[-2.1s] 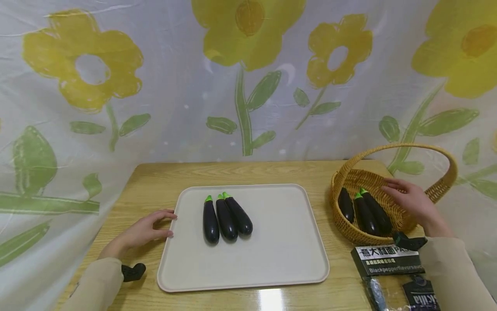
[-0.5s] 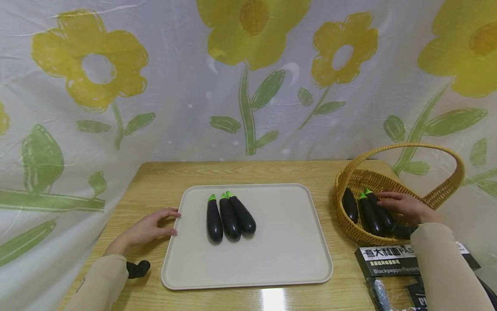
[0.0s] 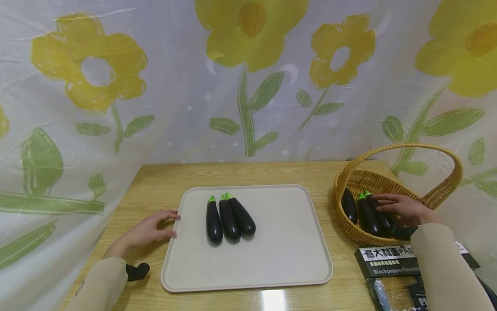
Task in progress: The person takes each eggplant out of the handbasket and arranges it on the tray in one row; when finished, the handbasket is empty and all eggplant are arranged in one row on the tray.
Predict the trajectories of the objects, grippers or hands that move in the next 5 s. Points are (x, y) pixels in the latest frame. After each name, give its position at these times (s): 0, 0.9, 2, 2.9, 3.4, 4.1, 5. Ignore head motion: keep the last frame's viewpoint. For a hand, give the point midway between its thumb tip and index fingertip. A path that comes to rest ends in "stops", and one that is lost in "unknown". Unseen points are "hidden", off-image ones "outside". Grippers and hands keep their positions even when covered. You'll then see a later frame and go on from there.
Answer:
dark purple eggplant with green stem: (381, 213) (383, 213) (376, 205) (358, 232) (335, 232) (288, 222) (263, 214)
right hand: (363, 202) (367, 201) (360, 194) (341, 219) (319, 220) (274, 213) (250, 205)

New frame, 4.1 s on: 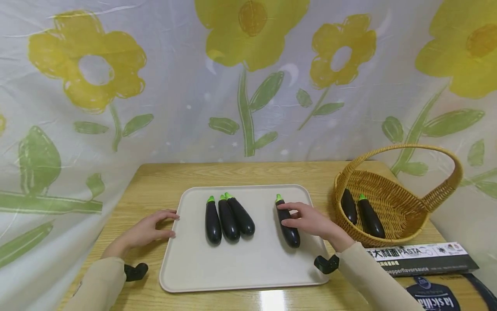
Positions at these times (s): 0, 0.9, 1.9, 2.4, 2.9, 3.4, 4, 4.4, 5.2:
dark purple eggplant with green stem: (287, 222) (262, 214) (256, 218) stops
right hand: (274, 214) (249, 205) (245, 211) (245, 210) (246, 210) (246, 210) (249, 209) (274, 206) (364, 185)

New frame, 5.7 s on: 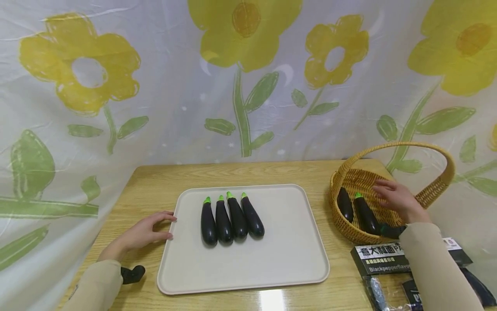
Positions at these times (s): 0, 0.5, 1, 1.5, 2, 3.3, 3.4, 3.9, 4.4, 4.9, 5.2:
dark purple eggplant with green stem: (367, 216) (366, 215) (369, 213) (371, 211) (372, 210) (366, 228) (362, 230) (329, 229) (294, 216) (273, 214) (269, 212)
right hand: (366, 183) (351, 197) (354, 196) (355, 198) (355, 197) (348, 215) (345, 219) (313, 217) (281, 207) (259, 206) (255, 204)

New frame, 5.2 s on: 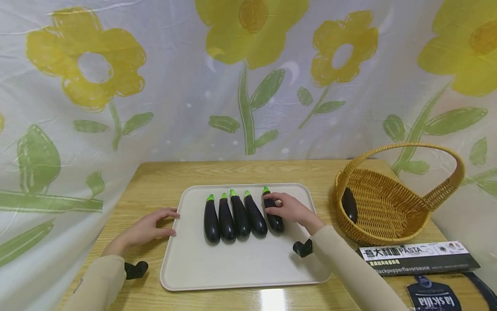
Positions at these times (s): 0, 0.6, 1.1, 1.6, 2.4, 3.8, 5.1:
right hand: (259, 203) (260, 206) (261, 207) (261, 207) (261, 207) (359, 185) (342, 191)

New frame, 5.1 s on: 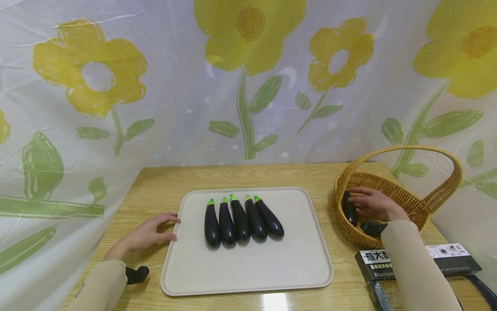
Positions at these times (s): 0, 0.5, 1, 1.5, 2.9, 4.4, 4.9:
dark purple eggplant with green stem: (349, 207) (350, 208) (361, 207) (361, 210) (371, 230) (289, 212) (285, 213)
right hand: (342, 194) (341, 196) (352, 193) (348, 199) (358, 217) (278, 204) (277, 206)

